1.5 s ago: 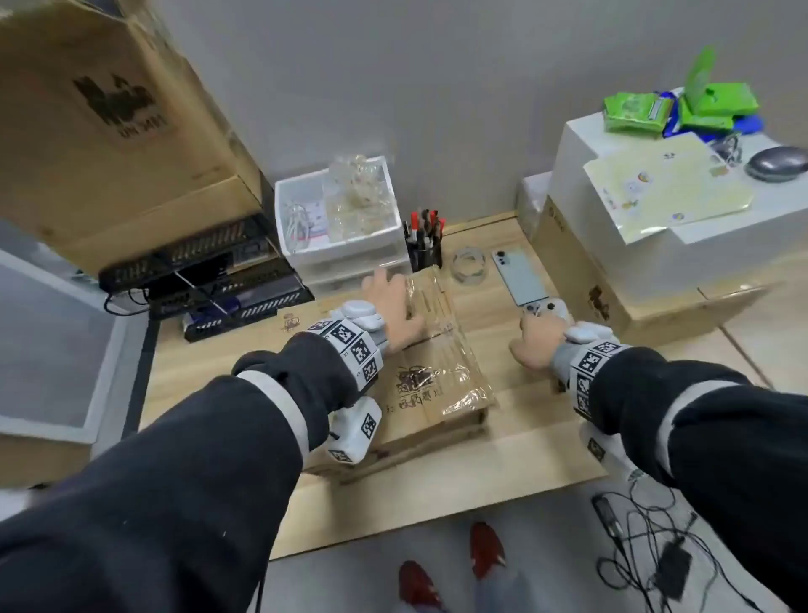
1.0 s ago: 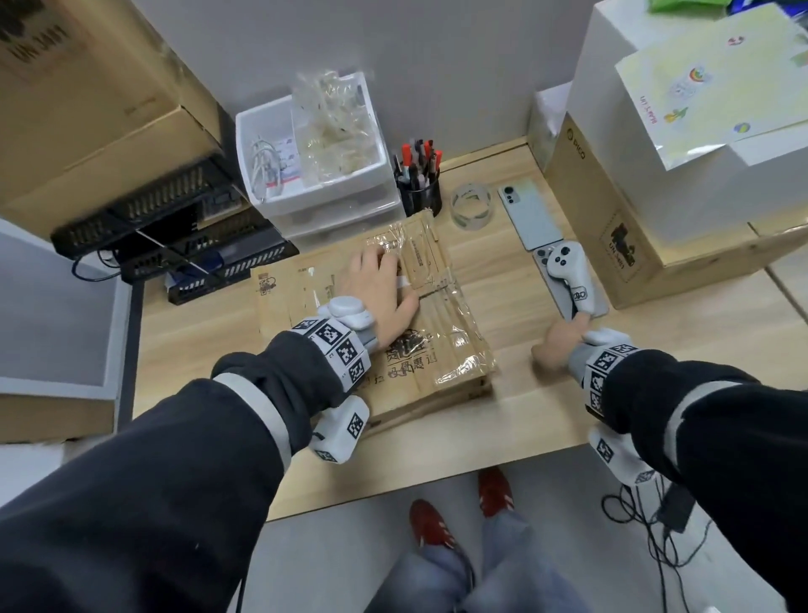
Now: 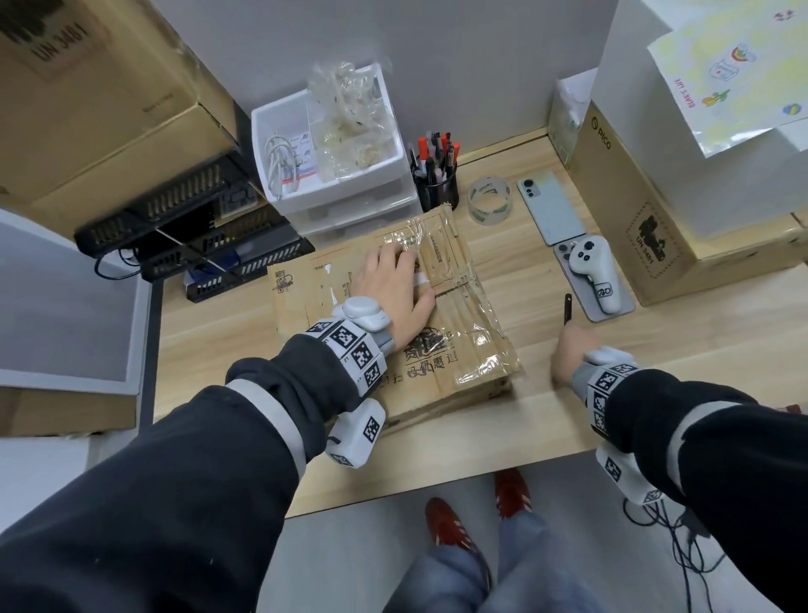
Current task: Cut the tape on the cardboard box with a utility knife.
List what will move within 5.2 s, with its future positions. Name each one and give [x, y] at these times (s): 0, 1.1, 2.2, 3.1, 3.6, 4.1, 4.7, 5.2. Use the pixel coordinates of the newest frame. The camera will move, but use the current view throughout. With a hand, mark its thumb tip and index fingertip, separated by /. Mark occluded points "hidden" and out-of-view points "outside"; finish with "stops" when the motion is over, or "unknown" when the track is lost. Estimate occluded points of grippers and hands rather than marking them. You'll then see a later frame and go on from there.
taped cardboard box: [398, 324] [388, 340] [378, 337] stops
black utility knife: [567, 316] [390, 261] [345, 320] [335, 322] [349, 320] [336, 316] [339, 307] [344, 310]
left hand: [426, 287]/[413, 264] [324, 370]/[290, 321] [320, 379]/[288, 307] [319, 385]/[288, 307] [324, 385]/[291, 314] [323, 382]/[298, 333] [321, 388]/[292, 344] [327, 389]/[302, 336]
right hand: [565, 363]/[570, 357] [408, 277]/[402, 268] [360, 314]/[364, 316] [345, 318]/[347, 318] [361, 314]/[360, 316] [337, 314]/[342, 306] [328, 315]/[335, 333] [336, 325]/[324, 321]

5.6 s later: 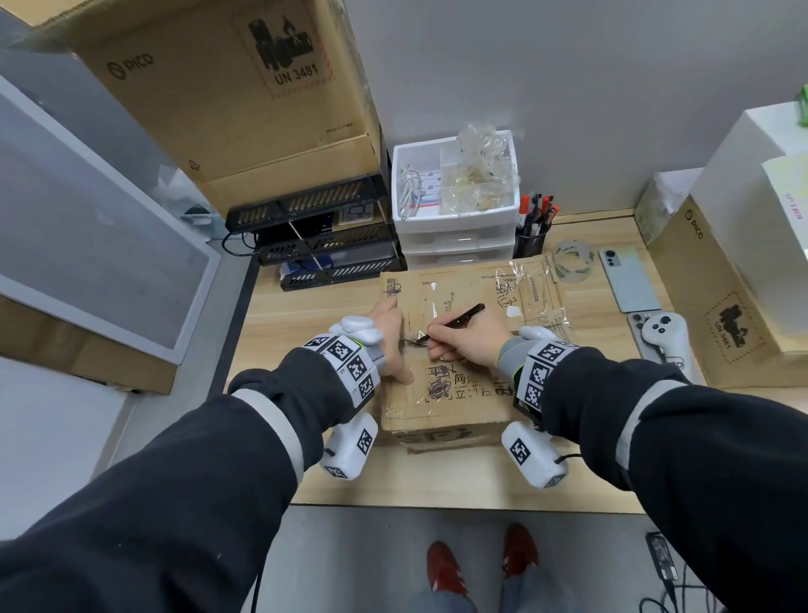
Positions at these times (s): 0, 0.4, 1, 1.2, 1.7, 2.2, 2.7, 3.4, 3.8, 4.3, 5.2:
black utility knife: [451, 324] [494, 318] [521, 316] [533, 312] [563, 304] [591, 298] [608, 295] [645, 301] [625, 302] [616, 312] [614, 310]
left hand: [422, 386]/[402, 337] [416, 380]/[398, 327] [479, 378]/[445, 329] [481, 380]/[444, 330] [484, 386]/[466, 326] [486, 385]/[467, 330] [485, 388]/[466, 328] [483, 387]/[467, 321] [499, 353]/[477, 302] [502, 344]/[494, 288] [467, 334]/[486, 291]
right hand: [429, 329]/[429, 335] [472, 323]/[474, 326] [500, 325]/[501, 328] [511, 318]/[516, 328] [540, 313]/[543, 324] [578, 312]/[579, 319] [592, 305]/[589, 313] [620, 307]/[617, 312] [616, 297]/[601, 299] [615, 309]/[608, 311] [622, 308]/[614, 314]

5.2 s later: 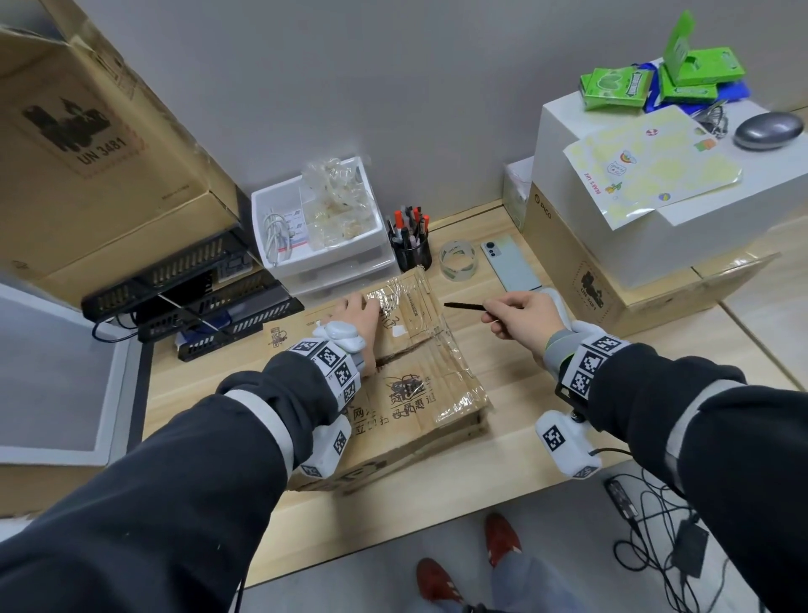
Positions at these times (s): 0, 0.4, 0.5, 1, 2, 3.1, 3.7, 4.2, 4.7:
black utility knife: [482, 307] [475, 281] [466, 275] [353, 344] [397, 335] [481, 297] [491, 302] [484, 313] [479, 332]
left hand: [360, 364]/[370, 317] [341, 382]/[338, 327] [339, 387]/[325, 332] [333, 408]/[307, 353] [337, 410]/[307, 355] [336, 403]/[316, 356] [403, 357]/[387, 312] stops
right hand: [488, 304]/[484, 311] [469, 270]/[474, 288] [467, 262]/[467, 287] [340, 342]/[344, 352] [386, 326]/[392, 347] [474, 288]/[475, 304] [492, 296]/[483, 306] [492, 299]/[480, 310] [490, 336]/[481, 344]

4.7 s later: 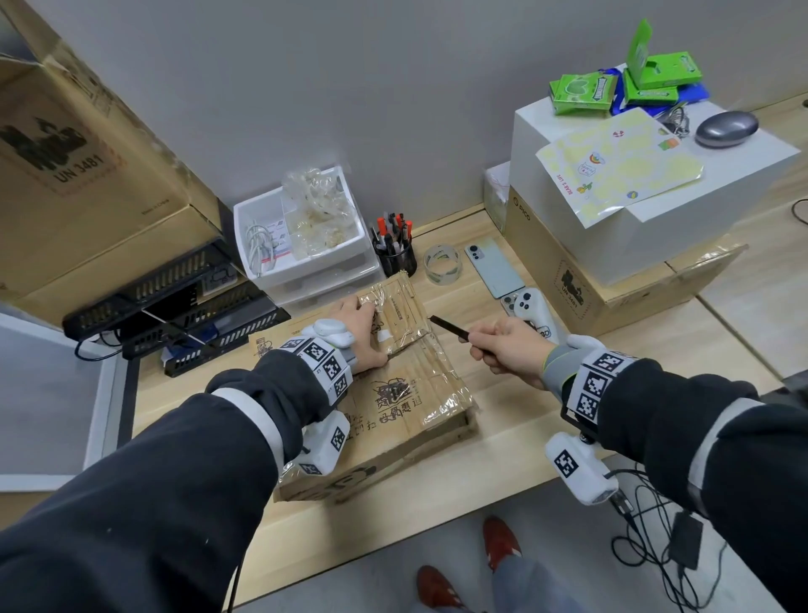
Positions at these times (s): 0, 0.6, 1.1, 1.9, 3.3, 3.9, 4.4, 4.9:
taped cardboard box: [364, 386] [364, 385] [364, 386] [357, 389] [353, 426] [336, 393] [342, 414] [337, 415]
black utility knife: [462, 334] [462, 333] [477, 358] [486, 350] [441, 375] [436, 298] [416, 313] [427, 363]
left hand: [388, 358]/[370, 323] [385, 355]/[368, 326] [386, 356]/[368, 325] [359, 374]/[313, 324] unknown
right hand: [473, 337]/[464, 345] [476, 332]/[466, 347] [492, 354]/[479, 368] [443, 390]/[468, 368] [384, 372]/[429, 396] [406, 331]/[420, 326] [416, 348]/[405, 340] [441, 362]/[431, 377]

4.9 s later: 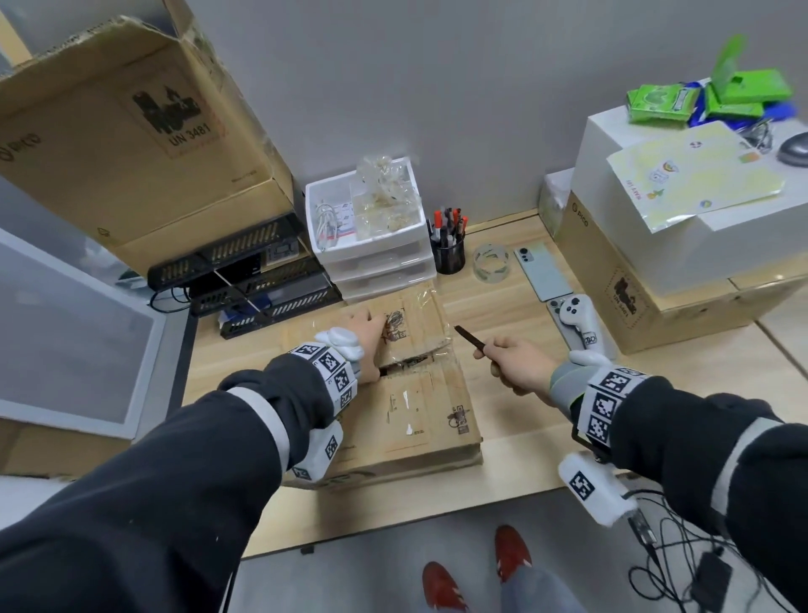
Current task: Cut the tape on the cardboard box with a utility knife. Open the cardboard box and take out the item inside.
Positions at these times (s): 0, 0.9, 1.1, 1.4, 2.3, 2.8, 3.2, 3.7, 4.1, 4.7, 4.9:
taped cardboard box: [385, 386] [381, 387] [380, 388] [381, 389] [394, 362] [398, 356] [399, 361] [400, 372] [390, 376] [381, 389] [396, 416]
black utility knife: [480, 345] [483, 382] [489, 400] [504, 379] [521, 358] [513, 354] [522, 371] stops
left hand: [372, 369]/[375, 336] [374, 362]/[376, 332] [371, 368]/[376, 334] [379, 375]/[378, 333] [431, 373]/[402, 291] [436, 367]/[399, 288] [425, 361]/[399, 292] [385, 405]/[355, 389] [357, 406]/[331, 372] [323, 446]/[305, 438] [330, 481]/[324, 426]
right hand: [491, 348]/[478, 362] [494, 383]/[484, 395] [499, 399]/[492, 414] [517, 386]/[508, 399] [530, 373]/[529, 374] [531, 370]/[530, 369] [486, 320]/[484, 321] [427, 365]/[423, 343] [420, 353]/[422, 334] [447, 393]/[454, 394] [458, 443]/[450, 426]

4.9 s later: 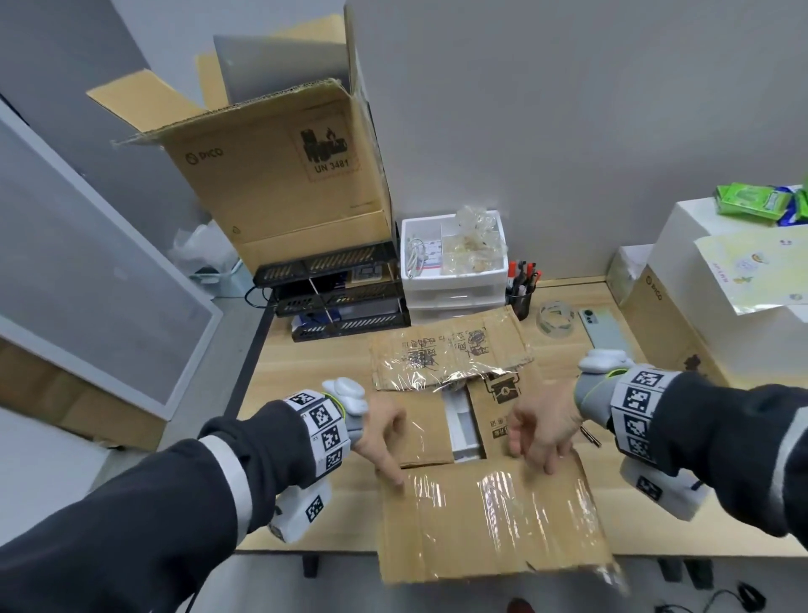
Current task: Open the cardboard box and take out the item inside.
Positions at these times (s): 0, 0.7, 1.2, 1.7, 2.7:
taped cardboard box: [470, 436] [476, 456] [480, 464] [478, 434] [477, 436]
left hand: [402, 483]/[396, 433] [417, 517]/[419, 499] [430, 426]/[430, 416] [420, 375]/[416, 356] [422, 366]/[412, 354]
right hand: [530, 473]/[520, 457] [504, 498]/[522, 503] [498, 423]/[485, 406] [496, 335]/[487, 293] [494, 354]/[486, 333]

